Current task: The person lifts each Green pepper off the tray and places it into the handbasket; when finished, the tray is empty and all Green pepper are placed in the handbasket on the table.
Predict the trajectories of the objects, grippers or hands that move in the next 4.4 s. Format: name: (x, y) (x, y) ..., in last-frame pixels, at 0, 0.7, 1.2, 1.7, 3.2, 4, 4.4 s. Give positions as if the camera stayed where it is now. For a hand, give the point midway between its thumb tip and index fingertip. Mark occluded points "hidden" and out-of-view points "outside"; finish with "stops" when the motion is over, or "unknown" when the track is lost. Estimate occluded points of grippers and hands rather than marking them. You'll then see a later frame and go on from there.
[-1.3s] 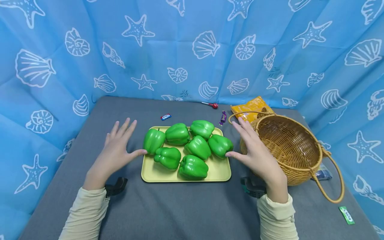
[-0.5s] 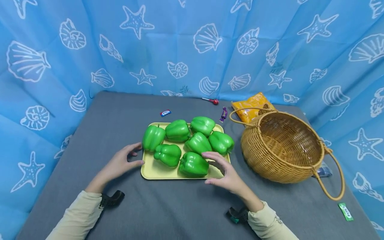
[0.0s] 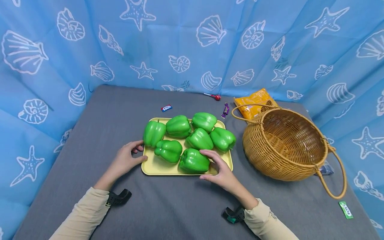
green bell pepper: (194, 161) (194, 160) (195, 159) (240, 131) (279, 133) stops
right hand: (205, 165) (202, 162) (205, 160) (253, 136) (293, 126) (209, 135) (177, 148)

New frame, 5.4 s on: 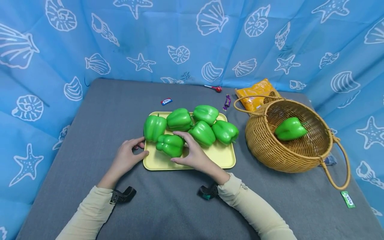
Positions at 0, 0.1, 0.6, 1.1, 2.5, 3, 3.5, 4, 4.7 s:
green bell pepper: (170, 145) (172, 143) (224, 115) (289, 111) (286, 145) stops
right hand: (176, 146) (178, 144) (231, 118) (295, 114) (302, 118) (298, 117) (252, 120) (229, 126) (226, 133)

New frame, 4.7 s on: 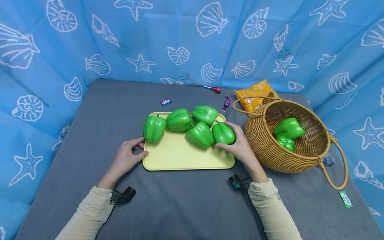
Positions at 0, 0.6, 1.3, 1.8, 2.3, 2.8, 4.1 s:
green bell pepper: (224, 134) (226, 130) (283, 111) (289, 114) (270, 127) stops
right hand: (225, 133) (228, 129) (287, 109) (295, 109) (293, 109) (288, 108) (203, 133)

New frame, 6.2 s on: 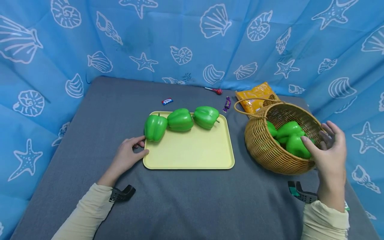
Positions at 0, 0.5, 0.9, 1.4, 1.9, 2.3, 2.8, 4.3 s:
green bell pepper: (206, 117) (206, 117) (206, 117) (206, 117) (206, 117) (207, 116) (230, 104) (290, 132)
right hand: (319, 130) (309, 122) (261, 113) (217, 109) (211, 114) (211, 114) (236, 104) (294, 106)

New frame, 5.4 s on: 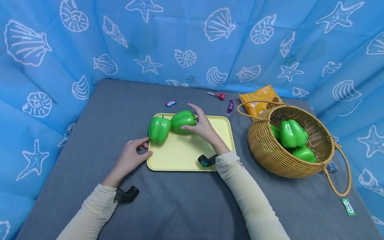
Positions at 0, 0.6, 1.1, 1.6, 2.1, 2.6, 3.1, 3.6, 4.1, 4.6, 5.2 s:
green bell pepper: (182, 121) (187, 121) (214, 109) (284, 108) (339, 120) (328, 125) stops
green bell pepper: (159, 129) (159, 129) (159, 129) (159, 129) (159, 129) (159, 129) (159, 129) (159, 129) (159, 129) (157, 129) (180, 113)
right hand: (188, 115) (192, 119) (220, 105) (287, 104) (339, 116) (344, 114) (304, 105) (210, 112) (165, 127) (161, 130) (185, 114)

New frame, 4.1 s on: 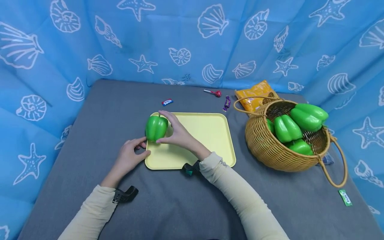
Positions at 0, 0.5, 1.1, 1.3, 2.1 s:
green bell pepper: (157, 128) (154, 128) (175, 111) (205, 102) (295, 123)
right hand: (161, 126) (157, 129) (180, 112) (209, 103) (305, 122)

